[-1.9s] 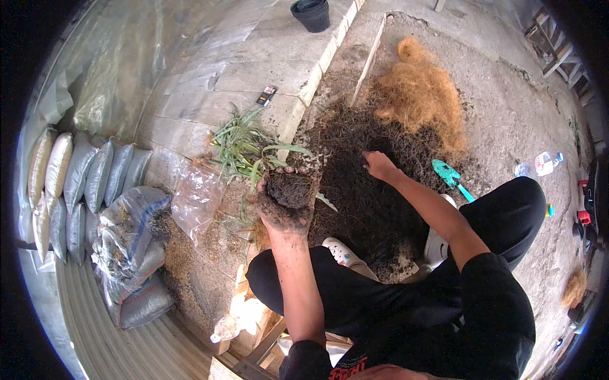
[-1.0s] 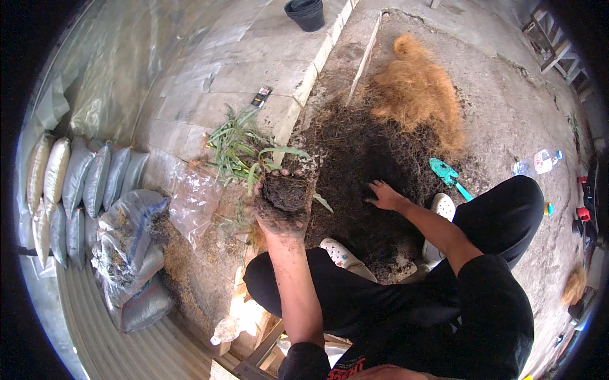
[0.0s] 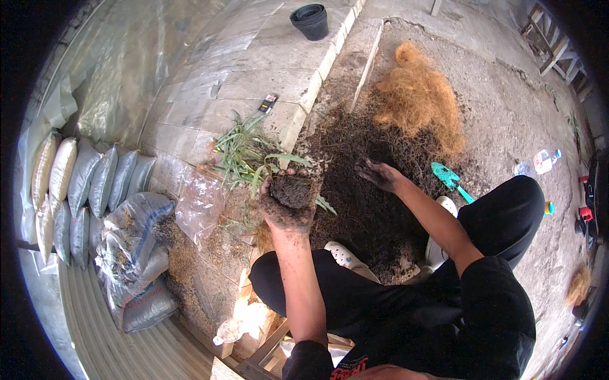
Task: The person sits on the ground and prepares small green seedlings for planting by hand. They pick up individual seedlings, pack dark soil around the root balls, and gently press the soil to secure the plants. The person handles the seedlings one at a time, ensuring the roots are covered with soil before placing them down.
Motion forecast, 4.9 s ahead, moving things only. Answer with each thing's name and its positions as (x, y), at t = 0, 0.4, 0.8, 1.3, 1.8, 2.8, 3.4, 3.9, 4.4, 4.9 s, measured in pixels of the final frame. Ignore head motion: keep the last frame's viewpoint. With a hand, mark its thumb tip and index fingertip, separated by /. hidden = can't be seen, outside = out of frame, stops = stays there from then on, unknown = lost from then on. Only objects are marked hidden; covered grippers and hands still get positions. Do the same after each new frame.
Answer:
green seedling with soil root ball: (290, 190) (291, 190) (300, 185) (344, 170) (359, 165) (351, 163) (374, 169) (376, 172) (357, 169) (349, 167)
handful of dark soil: (374, 172) (375, 171) (369, 161) (365, 125) hidden hidden hidden hidden hidden hidden
left hand: (265, 180)/(278, 173) (265, 180)/(279, 169) (275, 171)/(293, 161) (309, 155)/(343, 144) (330, 152)/(352, 139) (320, 148)/(341, 135) (337, 137)/(357, 129) (345, 139)/(371, 141) (324, 143)/(348, 139) (317, 148)/(338, 139)
right hand: (368, 162)/(361, 162) (370, 162)/(364, 162) (362, 152)/(356, 154) (378, 93)/(349, 105) (367, 146)/(364, 140) (361, 203)/(343, 153) (376, 134)/(380, 129) (386, 108)/(389, 107) (387, 132)/(396, 119) (377, 184)/(383, 163)

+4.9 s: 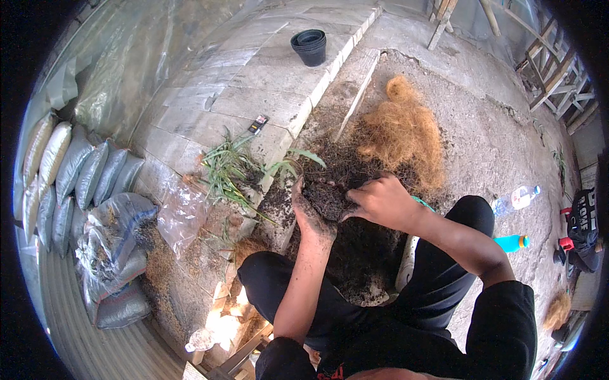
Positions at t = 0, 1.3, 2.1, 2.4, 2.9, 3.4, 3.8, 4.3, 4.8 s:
green seedling with soil root ball: (325, 199) (315, 198) (302, 195) (297, 194) (321, 200) (316, 197) (331, 199) stops
left hand: (299, 179)/(319, 173) (290, 178)/(307, 176) (279, 179)/(295, 173) (273, 179)/(290, 173) (297, 173)/(323, 176) (295, 171)/(317, 175) (314, 172)/(330, 174) (308, 173)/(324, 177) (307, 169)/(328, 173)
right hand: (350, 217)/(358, 198) (353, 221)/(358, 197) (371, 198)/(373, 190) (422, 143)/(415, 117) (365, 199)/(364, 173) (403, 132)/(403, 110) (355, 215)/(351, 183) (368, 194)/(368, 185) (368, 197)/(366, 156)

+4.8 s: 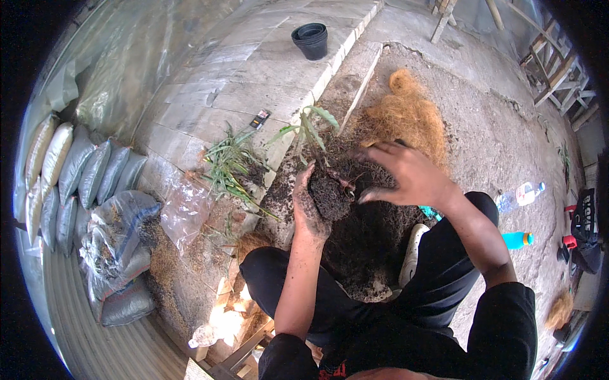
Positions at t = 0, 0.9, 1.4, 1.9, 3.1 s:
green seedling with soil root ball: (329, 196) (315, 195) (324, 198) (311, 193) (334, 201)
left hand: (307, 165)/(329, 168) (289, 172)/(311, 165) (299, 183)/(327, 167) (288, 174)/(303, 171) (319, 170)/(342, 165)
right hand: (369, 193)/(367, 151) (355, 195)/(348, 142) (333, 246)/(324, 193) (375, 143)/(386, 109) (352, 193)/(354, 179)

